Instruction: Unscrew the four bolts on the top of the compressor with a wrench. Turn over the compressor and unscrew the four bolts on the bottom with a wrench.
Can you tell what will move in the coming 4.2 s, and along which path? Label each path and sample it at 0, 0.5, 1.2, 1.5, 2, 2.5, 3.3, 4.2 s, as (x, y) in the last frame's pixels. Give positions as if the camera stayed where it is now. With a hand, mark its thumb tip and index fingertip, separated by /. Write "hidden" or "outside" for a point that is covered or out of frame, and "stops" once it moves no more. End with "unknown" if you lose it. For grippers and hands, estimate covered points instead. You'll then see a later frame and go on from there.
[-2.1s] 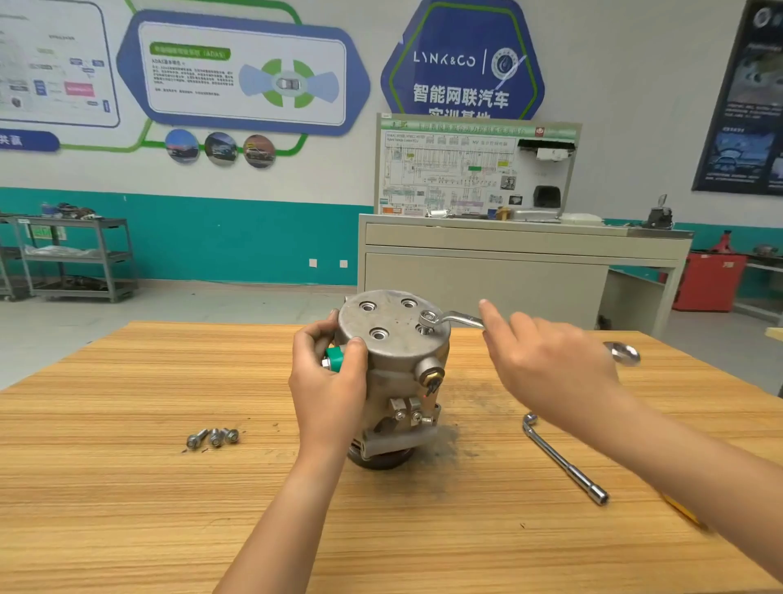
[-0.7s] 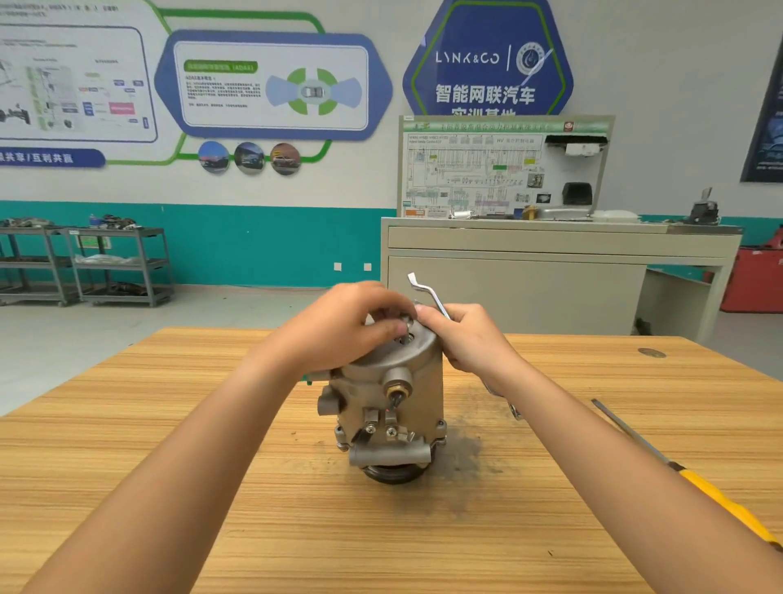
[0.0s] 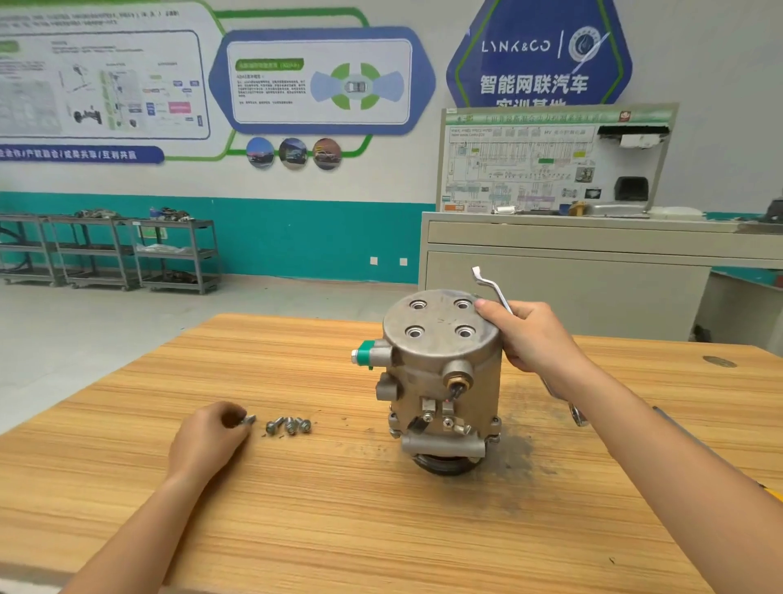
silver metal compressor with pulley: (443, 382) (440, 380) (441, 378) (436, 377) (429, 375) (461, 376) (463, 388) (458, 369)
silver offset ring wrench: (529, 343) (520, 348) (615, 467) (612, 466) (606, 464) stops
left hand: (249, 421)/(244, 416) (334, 335)/(340, 310) (392, 337)/(399, 323) (361, 299)/(365, 269) (343, 345)/(356, 343) (399, 353)/(423, 360) (392, 362)/(425, 374) (396, 342)/(425, 359)
right hand: (474, 297)/(495, 330) (488, 292)/(475, 341) (597, 437)/(586, 429) (520, 388)/(532, 354) (447, 410)/(481, 353) (492, 396)/(496, 365) (498, 406)/(499, 392) (505, 365)/(500, 352)

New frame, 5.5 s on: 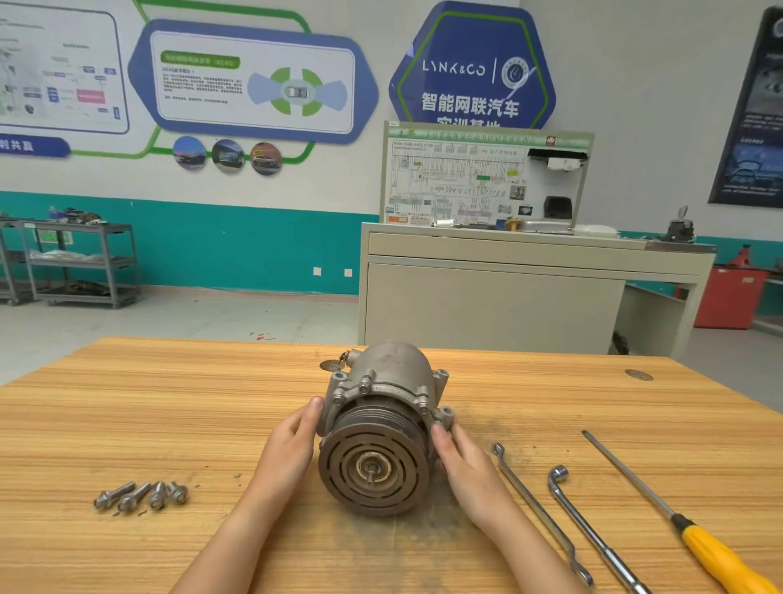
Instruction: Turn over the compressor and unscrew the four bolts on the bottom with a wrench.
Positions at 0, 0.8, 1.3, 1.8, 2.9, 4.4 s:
silver metal compressor with pulley: (383, 425) (383, 426) (383, 427) (382, 429) (371, 436) (390, 455)
left hand: (320, 397)/(345, 399) (334, 397)/(341, 405) (332, 394)/(336, 418) (330, 403)/(329, 419) (327, 392)/(309, 418) (328, 360)/(334, 375)
right hand: (433, 421)/(431, 397) (429, 426)/(422, 409) (431, 427)/(437, 401) (427, 428)/(431, 400) (423, 439)/(419, 408) (464, 402)/(461, 448)

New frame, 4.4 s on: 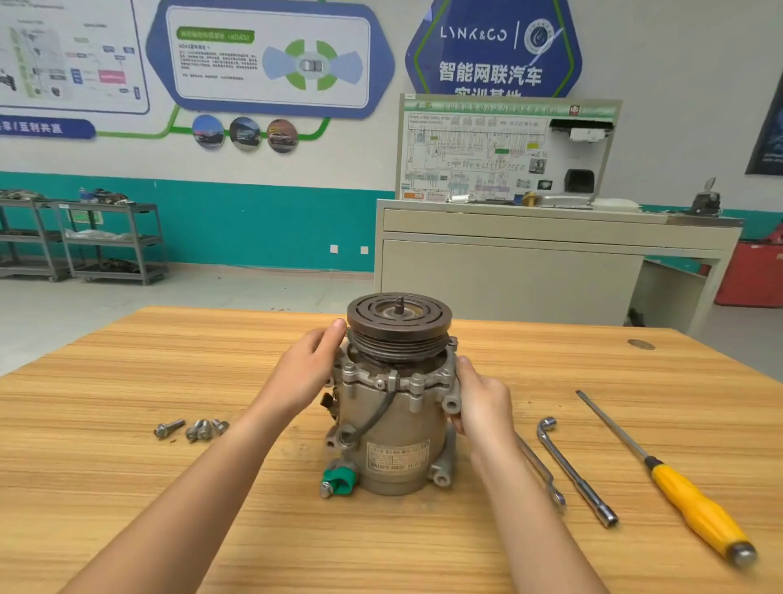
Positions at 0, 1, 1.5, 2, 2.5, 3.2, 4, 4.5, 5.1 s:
silver metal compressor with pulley: (394, 396) (398, 388) (398, 389) (401, 403) (396, 400) (417, 382) (411, 378) stops
silver offset ring wrench: (533, 458) (520, 453) (527, 428) (539, 425) (506, 406) (505, 380) (541, 418) (552, 373) (551, 386)
left hand: (341, 316)/(347, 331) (341, 336)/(356, 329) (339, 319)/(367, 327) (331, 347)/(345, 343) (404, 423)/(333, 334) (457, 389)/(349, 350) (423, 383)/(351, 330) (418, 382)/(345, 332) (408, 397)/(340, 344)
right hand: (459, 354)/(454, 390) (512, 416)/(520, 425) (505, 405)/(499, 418) (495, 409)/(484, 417) (432, 399)/(471, 409) (460, 365)/(483, 384) (489, 388)/(467, 362) (476, 357)/(478, 352) (513, 380)/(480, 350)

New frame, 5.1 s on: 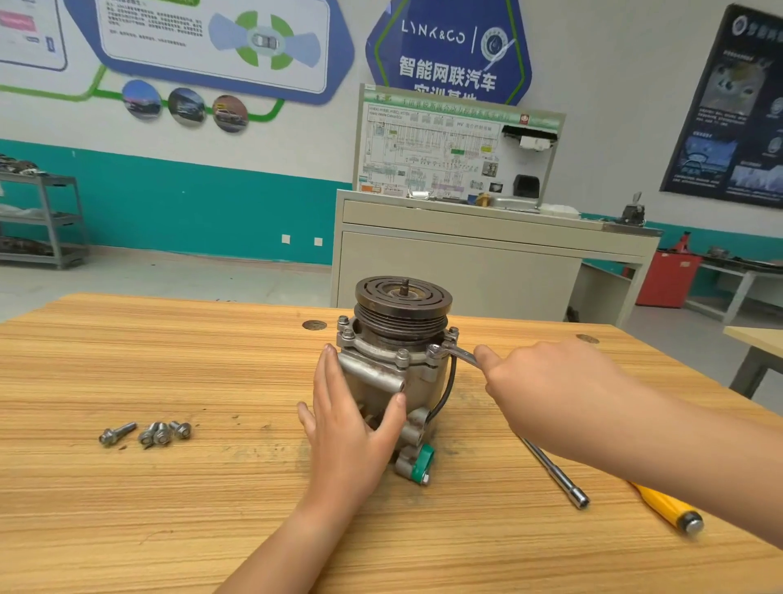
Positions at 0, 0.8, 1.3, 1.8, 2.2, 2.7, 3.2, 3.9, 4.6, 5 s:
silver offset ring wrench: (530, 377) (468, 324) (540, 378) (532, 384) (519, 325) (528, 316) (544, 361) (516, 391) (464, 319) (545, 362)
left hand: (400, 391)/(326, 336) (405, 400)/(325, 331) (408, 417)/(385, 367) (417, 397)/(356, 339) (405, 405)/(335, 338) (391, 406)/(358, 364) (394, 417)/(361, 405) (395, 417)/(364, 412) stops
right hand: (509, 372)/(472, 343) (471, 319)/(464, 316) (513, 365)/(477, 314) (516, 383)/(464, 316) (492, 317)/(458, 305) (497, 308)/(504, 302) (515, 351)/(492, 329) (520, 455)/(530, 364) (476, 328)/(468, 328) (520, 354)/(494, 307)

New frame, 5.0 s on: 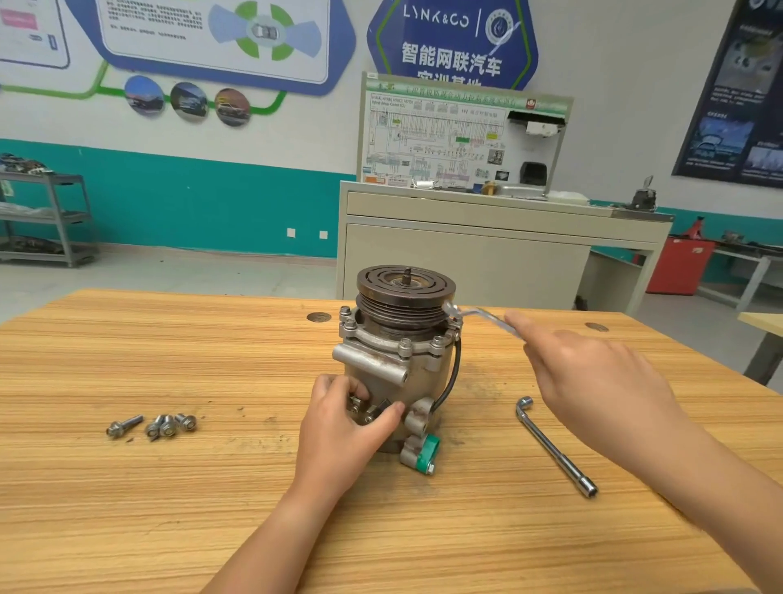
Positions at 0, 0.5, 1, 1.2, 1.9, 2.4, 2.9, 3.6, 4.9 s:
silver offset ring wrench: (551, 349) (534, 374) (489, 307) (465, 312) (545, 366) (535, 367) (535, 368) (472, 312) (540, 338)
right hand: (525, 342)/(498, 294) (511, 369)/(468, 307) (494, 294)/(462, 286) (472, 307)/(457, 302) (538, 359)/(491, 308) (527, 367)/(472, 305) (515, 360)/(468, 308) (471, 309)/(467, 305) (505, 333)/(469, 302)

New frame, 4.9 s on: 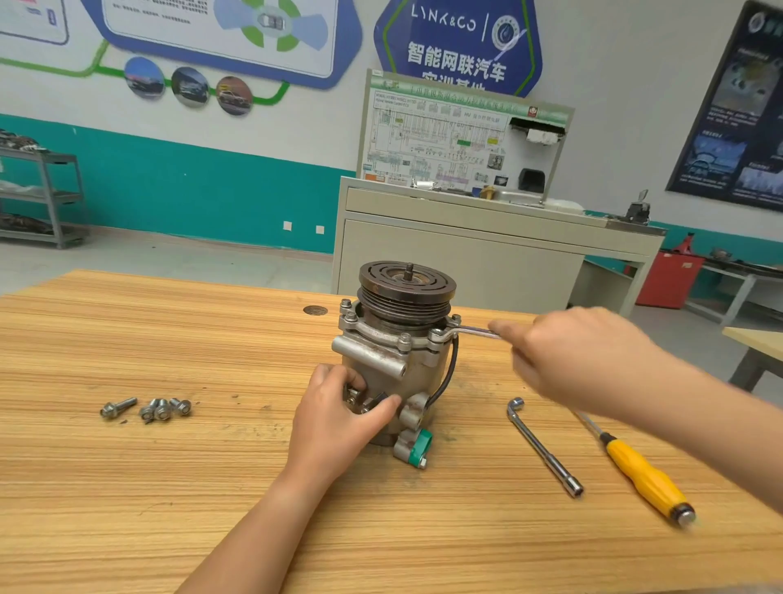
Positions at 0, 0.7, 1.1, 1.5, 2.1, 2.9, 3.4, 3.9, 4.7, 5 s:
silver offset ring wrench: (538, 339) (551, 328) (545, 368) (536, 369) (532, 333) (549, 327) (537, 371) (525, 333) (535, 354) (546, 369)
right hand: (505, 333)/(470, 301) (519, 326)/(511, 265) (532, 365)/(466, 297) (520, 367)/(478, 300) (506, 319)/(472, 311) (518, 314)/(509, 285) (522, 363)/(473, 302) (511, 326)/(477, 317) (498, 337)/(481, 300) (515, 359)/(484, 298)

